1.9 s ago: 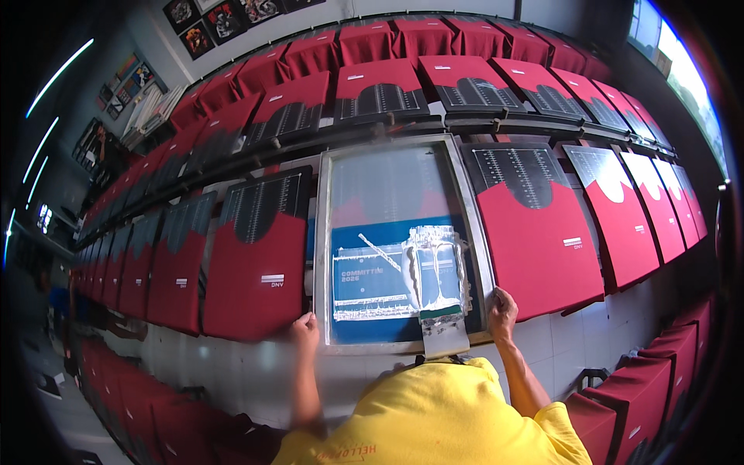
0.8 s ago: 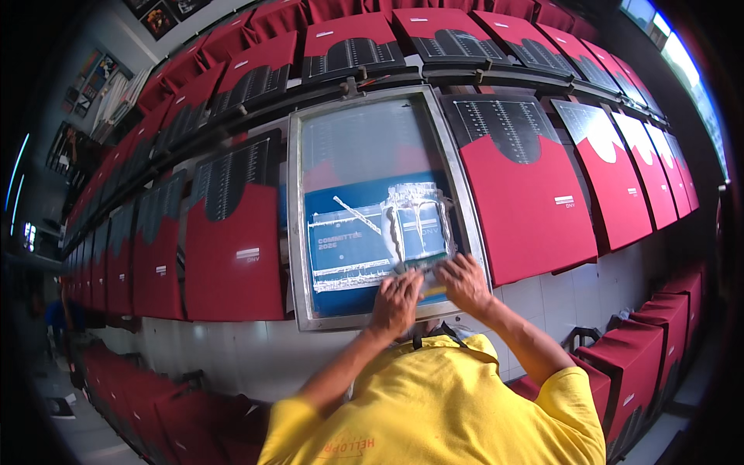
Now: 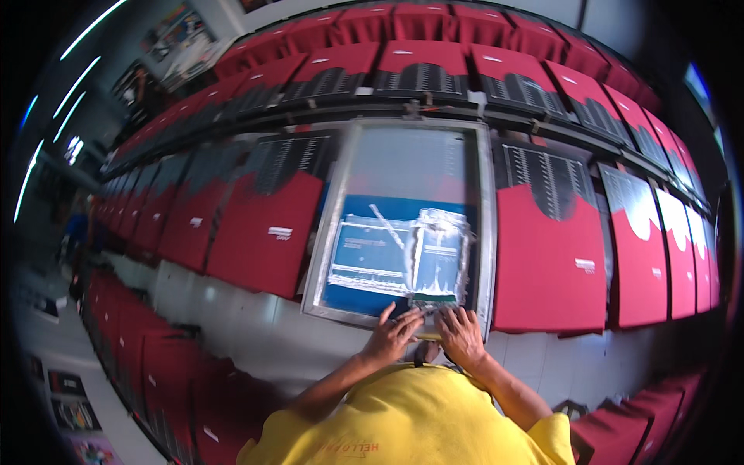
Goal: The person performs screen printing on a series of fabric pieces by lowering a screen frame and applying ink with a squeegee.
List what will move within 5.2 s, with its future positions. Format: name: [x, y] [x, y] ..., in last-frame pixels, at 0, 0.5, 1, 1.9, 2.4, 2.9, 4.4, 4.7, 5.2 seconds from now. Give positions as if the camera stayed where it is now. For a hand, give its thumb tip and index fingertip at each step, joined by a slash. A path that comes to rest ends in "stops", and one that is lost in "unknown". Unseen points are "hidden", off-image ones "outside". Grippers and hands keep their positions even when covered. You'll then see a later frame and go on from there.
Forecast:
metal screen printing frame with blue stencil: [407, 221] [412, 220] [407, 217] [414, 218] [416, 220] [417, 218] [422, 224] stops
metal squeegee with green blade: [431, 319] [430, 323] [432, 321] [452, 327] [446, 325] [442, 325] [451, 247] [448, 239] [435, 325]
left hand: [413, 337]/[423, 319] [339, 279]/[326, 263] [304, 256]/[305, 278] [318, 264]/[321, 278] [317, 262]/[318, 273] [316, 265]/[315, 270] [436, 251]/[442, 242] [432, 245]/[439, 236] [415, 347]/[426, 331]
right hand: [440, 335]/[440, 316] [482, 306]/[494, 289] [491, 296]/[493, 287] [510, 304]/[511, 293] [504, 303]/[507, 289] [502, 301]/[503, 290] [464, 256]/[463, 247] [464, 250]/[461, 240] [434, 353]/[443, 325]

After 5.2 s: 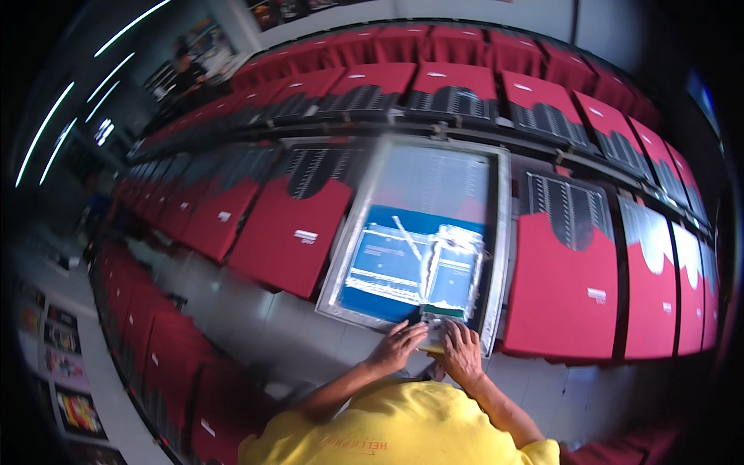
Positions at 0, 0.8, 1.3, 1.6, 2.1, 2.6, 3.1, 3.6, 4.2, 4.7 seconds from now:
metal squeegee with green blade: [437, 330] [446, 332] [454, 341] [453, 344] [449, 340] [451, 342] [453, 339] [447, 337] [468, 254] [461, 276]
left hand: [415, 349]/[426, 334] [332, 265]/[331, 276] [324, 271]/[325, 285] [336, 272]/[337, 282] [335, 266]/[333, 280] [335, 267]/[338, 272] [341, 269]/[338, 277] [381, 349]/[388, 359] [411, 348]/[415, 360] [405, 350]/[415, 357]
right hand: [433, 356]/[444, 330] [503, 313]/[506, 304] [517, 320]/[520, 307] [517, 327]/[521, 314] [515, 322]/[518, 310] [515, 327]/[519, 312] [517, 322]/[521, 310] [453, 366]/[452, 333] [476, 273]/[478, 254] [471, 287]/[474, 274]

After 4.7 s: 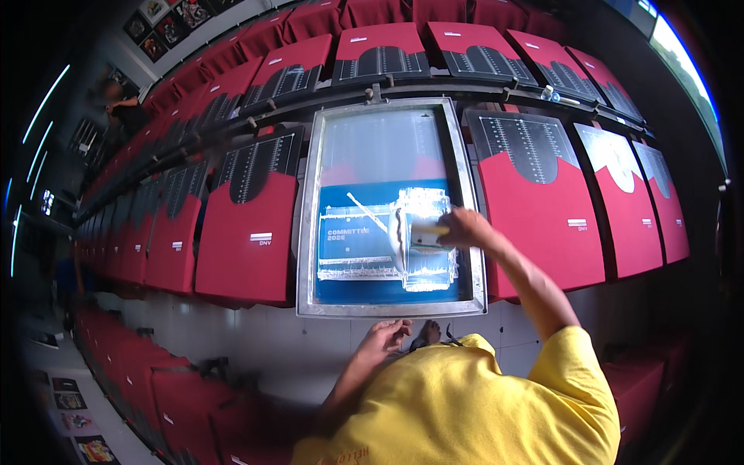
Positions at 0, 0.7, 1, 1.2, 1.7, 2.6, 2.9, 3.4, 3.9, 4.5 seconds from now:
metal squeegee with green blade: [429, 235] [432, 279] [424, 209] [422, 218] [429, 302] [438, 300] [441, 302] [435, 300] stops
left hand: [399, 321]/[410, 324] [417, 291]/[424, 274] [409, 215]/[413, 206] [407, 223]/[413, 214] [413, 324]/[421, 306] [296, 257]/[295, 267] [296, 267]/[300, 279] [308, 257]/[310, 269] [307, 259]/[310, 265] [304, 261]/[306, 264]
right hand: [442, 243]/[441, 230] [446, 287]/[442, 276] [437, 218]/[434, 210] [439, 228]/[437, 217] [434, 327]/[436, 299] [493, 267]/[492, 255] [494, 267]/[493, 255] [495, 269]/[494, 256] [496, 266]/[495, 253] [490, 260]/[491, 251]

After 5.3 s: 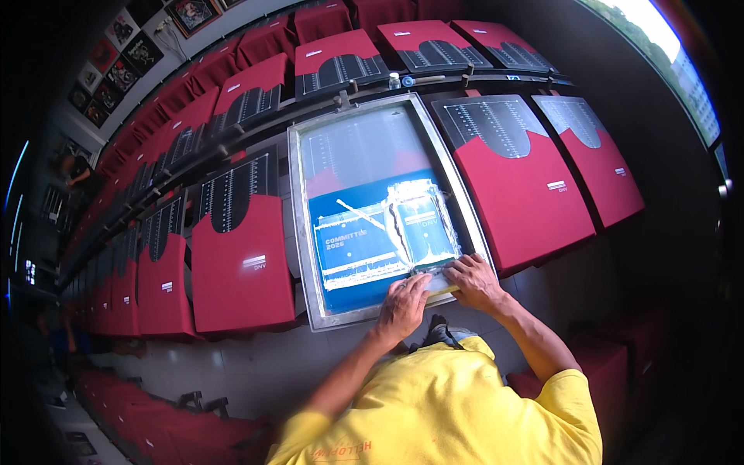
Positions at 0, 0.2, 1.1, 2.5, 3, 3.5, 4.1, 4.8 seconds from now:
metal squeegee with green blade: [437, 279] [439, 291] [437, 268] [446, 291] [449, 299] [445, 290] [443, 296] [436, 295]
left hand: [427, 295]/[430, 277] [427, 305]/[432, 288] [422, 282]/[427, 264] [294, 281]/[301, 299] [310, 275]/[316, 286] [308, 270]/[311, 274] [307, 275]/[311, 274] [365, 320]/[378, 324]
right hand: [456, 292]/[449, 274] [455, 297]/[449, 284] [452, 270]/[447, 259] [489, 248]/[486, 238] [505, 258]/[505, 245] [498, 250]/[497, 238] [497, 258]/[496, 243] [451, 322]/[444, 295]

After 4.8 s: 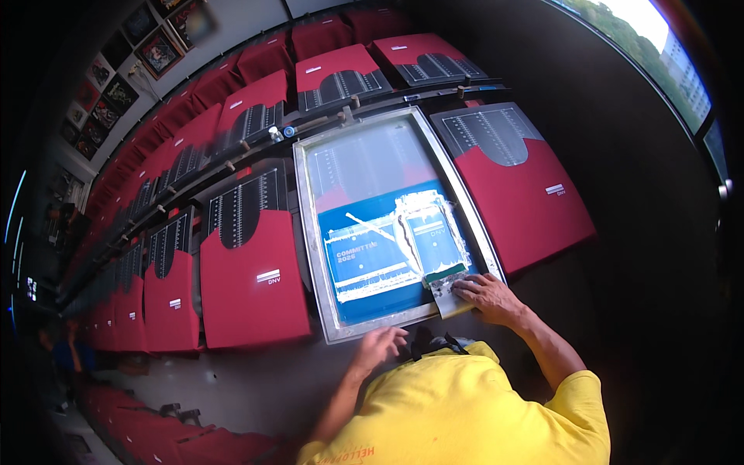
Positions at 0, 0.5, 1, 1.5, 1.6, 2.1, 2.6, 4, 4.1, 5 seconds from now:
metal squeegee with green blade: [451, 291] [430, 227] [422, 206] [437, 262] [444, 268] [421, 218] [448, 288] [456, 285] stops
left hand: [390, 328]/[401, 330] [421, 318]/[433, 324] [419, 319]/[432, 322] [425, 298]/[418, 284] [433, 288]/[426, 268] [413, 228]/[413, 217] [443, 307]/[440, 289] [316, 294]/[318, 303] [317, 294]/[320, 306] [316, 288]/[319, 299]
right hand: [470, 312]/[459, 289] [445, 238]/[442, 222] [433, 205]/[425, 196] [456, 266]/[452, 261] [461, 271]/[456, 265] [438, 225]/[434, 215] [465, 293]/[456, 281] [493, 246]/[488, 237] stops

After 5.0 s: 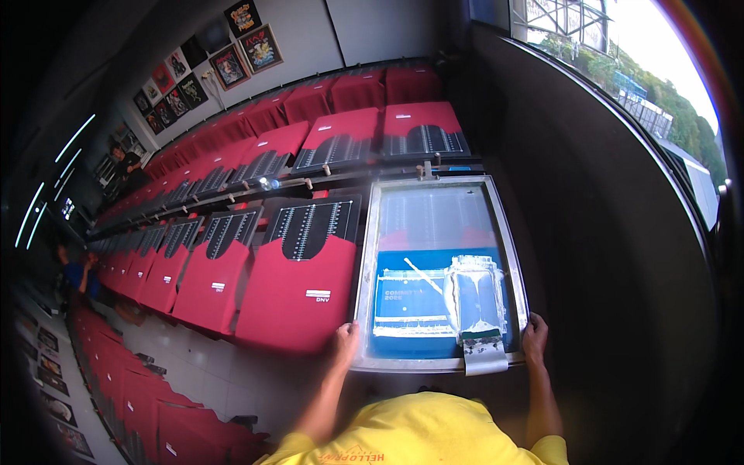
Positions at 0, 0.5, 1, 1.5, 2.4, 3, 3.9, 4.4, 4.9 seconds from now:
left hand: [354, 320]/[353, 332] [352, 325]/[350, 334] [358, 326]/[359, 332] [375, 337]/[374, 336] [453, 372]/[462, 383] [457, 376]/[463, 383] [446, 380]/[456, 389] [463, 369]/[462, 355] [467, 373]/[476, 355]
right hand: [530, 322]/[529, 313] [529, 323]/[528, 316] [531, 321]/[528, 314] [529, 327]/[533, 314] [500, 357]/[496, 338] [500, 358]/[496, 338] [498, 365]/[491, 351] [495, 369]/[490, 357] [492, 363]/[488, 354]

